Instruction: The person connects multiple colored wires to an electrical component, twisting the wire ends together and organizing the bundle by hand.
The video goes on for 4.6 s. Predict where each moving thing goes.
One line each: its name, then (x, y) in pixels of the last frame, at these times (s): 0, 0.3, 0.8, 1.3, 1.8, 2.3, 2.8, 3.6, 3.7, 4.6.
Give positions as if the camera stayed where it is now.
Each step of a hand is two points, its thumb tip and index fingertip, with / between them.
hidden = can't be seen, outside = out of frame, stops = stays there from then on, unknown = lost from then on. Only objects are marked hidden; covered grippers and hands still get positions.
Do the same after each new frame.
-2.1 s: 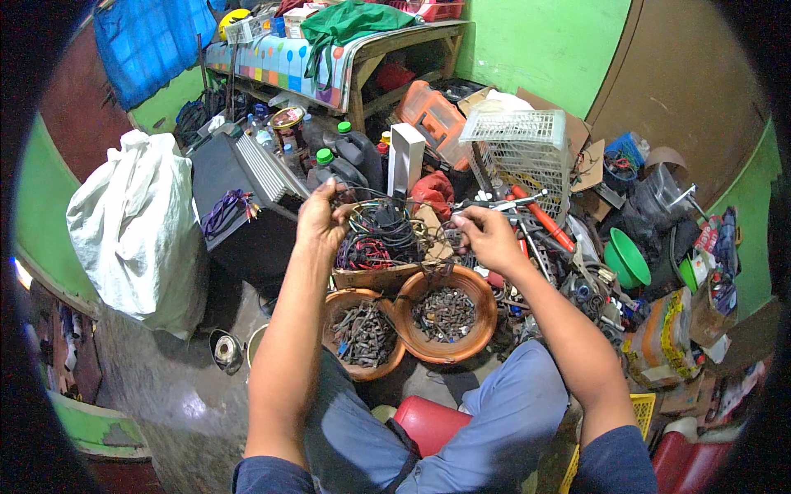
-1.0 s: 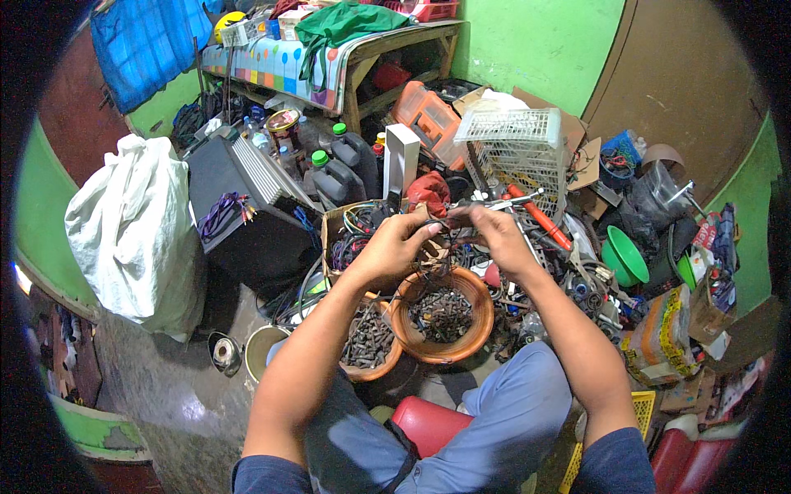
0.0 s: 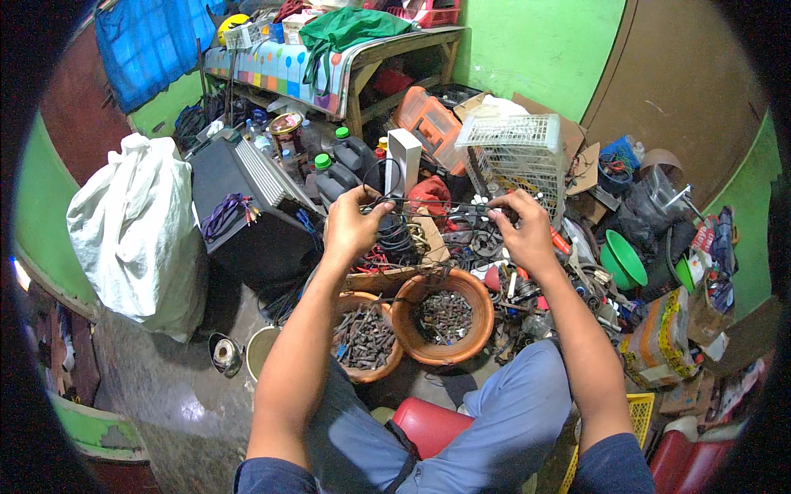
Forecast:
thin black cable: (439, 228) (444, 224) (451, 224) (445, 213) (422, 203) (410, 193) (416, 235) (403, 237) (403, 235) (411, 229)
left hand: (387, 205)/(376, 206) (389, 212)/(384, 208) (390, 207)/(394, 203) (343, 181)/(352, 183) (288, 174)/(303, 173) (266, 177)/(283, 177) (399, 193)/(410, 205) (323, 178)/(331, 186) (341, 181)/(335, 178) (315, 166)/(327, 172)
right hand: (496, 211)/(497, 202) (508, 200)/(509, 198) (530, 193)/(513, 201) (551, 193)/(536, 190) (554, 180)/(541, 194) (534, 191)/(533, 205) (449, 253)/(446, 217) (468, 238)/(467, 229) (469, 230)/(469, 225) (486, 222)/(483, 216)

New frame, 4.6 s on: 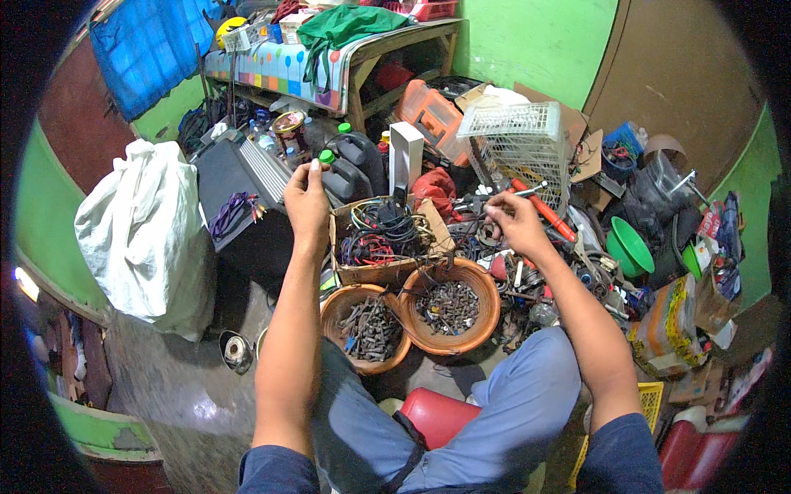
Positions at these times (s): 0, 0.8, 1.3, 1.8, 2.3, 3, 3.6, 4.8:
thin black cable: (414, 220) (438, 237) (441, 233) (448, 240) (447, 240) (444, 244) (447, 245) (451, 233)
left hand: (317, 161)/(329, 167) (430, 209)/(425, 210) (427, 203)/(426, 202) (440, 222)/(444, 212) (445, 226)/(443, 207) (435, 229)/(436, 221) (438, 233)/(442, 218) (430, 205)/(431, 200)
right hand: (488, 211)/(486, 205) (456, 216)/(448, 205) (459, 214)/(455, 210) (466, 201)/(471, 201) (459, 210)/(468, 212) (462, 230)/(456, 211) (464, 224)/(460, 223) (484, 193)/(482, 194)

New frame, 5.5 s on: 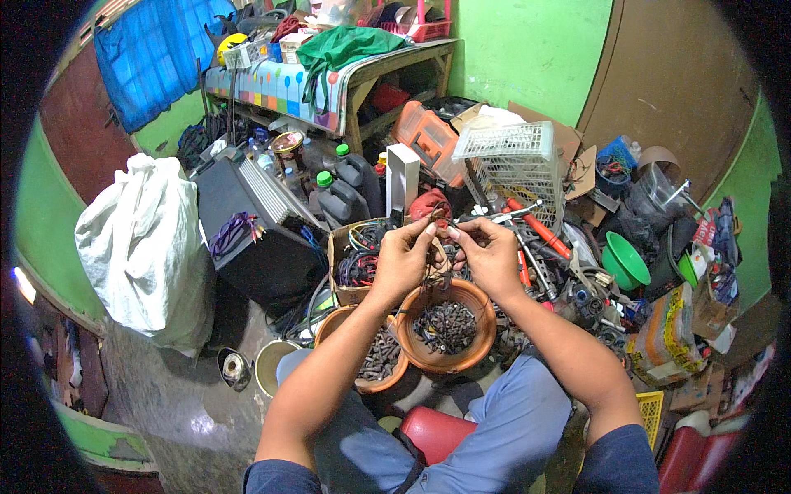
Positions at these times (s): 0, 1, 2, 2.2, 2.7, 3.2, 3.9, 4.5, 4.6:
left hand: (432, 226)/(443, 225) (432, 219)/(438, 231) (438, 228)/(440, 227) (442, 231)/(445, 231) (442, 248)/(443, 235) (439, 243)/(441, 231) (439, 237)/(438, 230) stops
right hand: (454, 231)/(454, 232) (438, 246)/(432, 247) (448, 238)/(450, 236) (451, 235)/(453, 234) (455, 237)/(453, 223) (467, 223)/(460, 219) (461, 231)/(459, 227) (469, 224)/(462, 216) (473, 222)/(464, 212)

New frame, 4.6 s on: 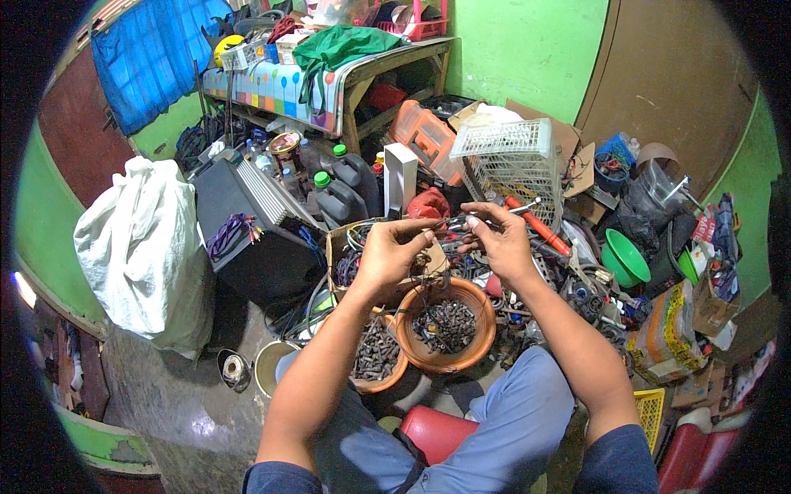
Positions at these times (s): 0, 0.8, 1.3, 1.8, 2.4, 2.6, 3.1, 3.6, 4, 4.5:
left hand: (433, 236)/(433, 225) (429, 234)/(428, 222) (430, 237)/(436, 222) (438, 240)/(438, 225) (433, 237)/(431, 228) (433, 238)/(431, 233) (430, 236)/(429, 235) (429, 223)/(431, 222) (429, 217)/(434, 217) (441, 232)/(440, 222)
right hand: (470, 220)/(461, 211) (464, 224)/(458, 215) (466, 225)/(465, 219) (466, 226)/(464, 222) (482, 216)/(482, 199) (456, 248)/(446, 225) (454, 246)/(445, 224) (488, 209)/(488, 204) (454, 231)/(454, 231) (453, 239)/(451, 235)

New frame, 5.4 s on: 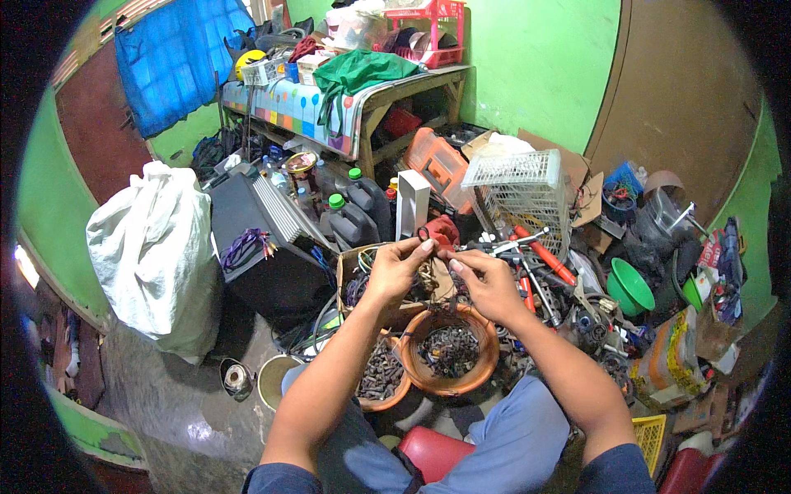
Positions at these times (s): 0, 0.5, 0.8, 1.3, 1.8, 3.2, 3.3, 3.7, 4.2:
thin black cable: (435, 266) (447, 288) (455, 283) (439, 283) (442, 287) (446, 274) (446, 275) (443, 279) (440, 276)
left hand: (434, 246)/(442, 249) (450, 271)/(444, 265) (453, 264)/(454, 264) (436, 264)/(435, 265) (442, 271)/(438, 265) (441, 255)/(442, 256) (443, 255)/(443, 256) stops
right hand: (456, 264)/(450, 256) (460, 270)/(456, 260) (474, 253)/(472, 248) (460, 276)/(447, 256) (450, 279)/(441, 262) (457, 266)/(458, 259) (458, 267)/(458, 260) (451, 274)/(452, 264) (446, 276)/(450, 275)

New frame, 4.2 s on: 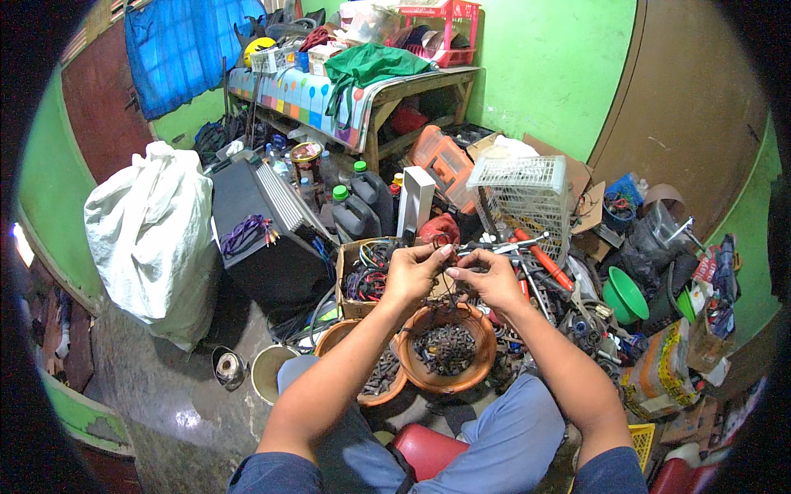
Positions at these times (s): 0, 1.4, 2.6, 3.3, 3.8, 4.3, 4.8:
thin black cable: (445, 272) (449, 272) (444, 269) (445, 271) (457, 282) (448, 276) (448, 277)
left hand: (449, 248)/(452, 257) (450, 242)/(463, 250) (439, 238)/(446, 236) (431, 226)/(454, 237) (464, 271)/(453, 281) (439, 256)/(432, 257) (445, 262)/(440, 246)
right hand: (451, 271)/(455, 271) (458, 279)/(448, 289) (448, 277)/(445, 281) (455, 273)/(452, 264) (487, 240)/(475, 240) (469, 259)/(466, 255) (469, 273)/(465, 265)

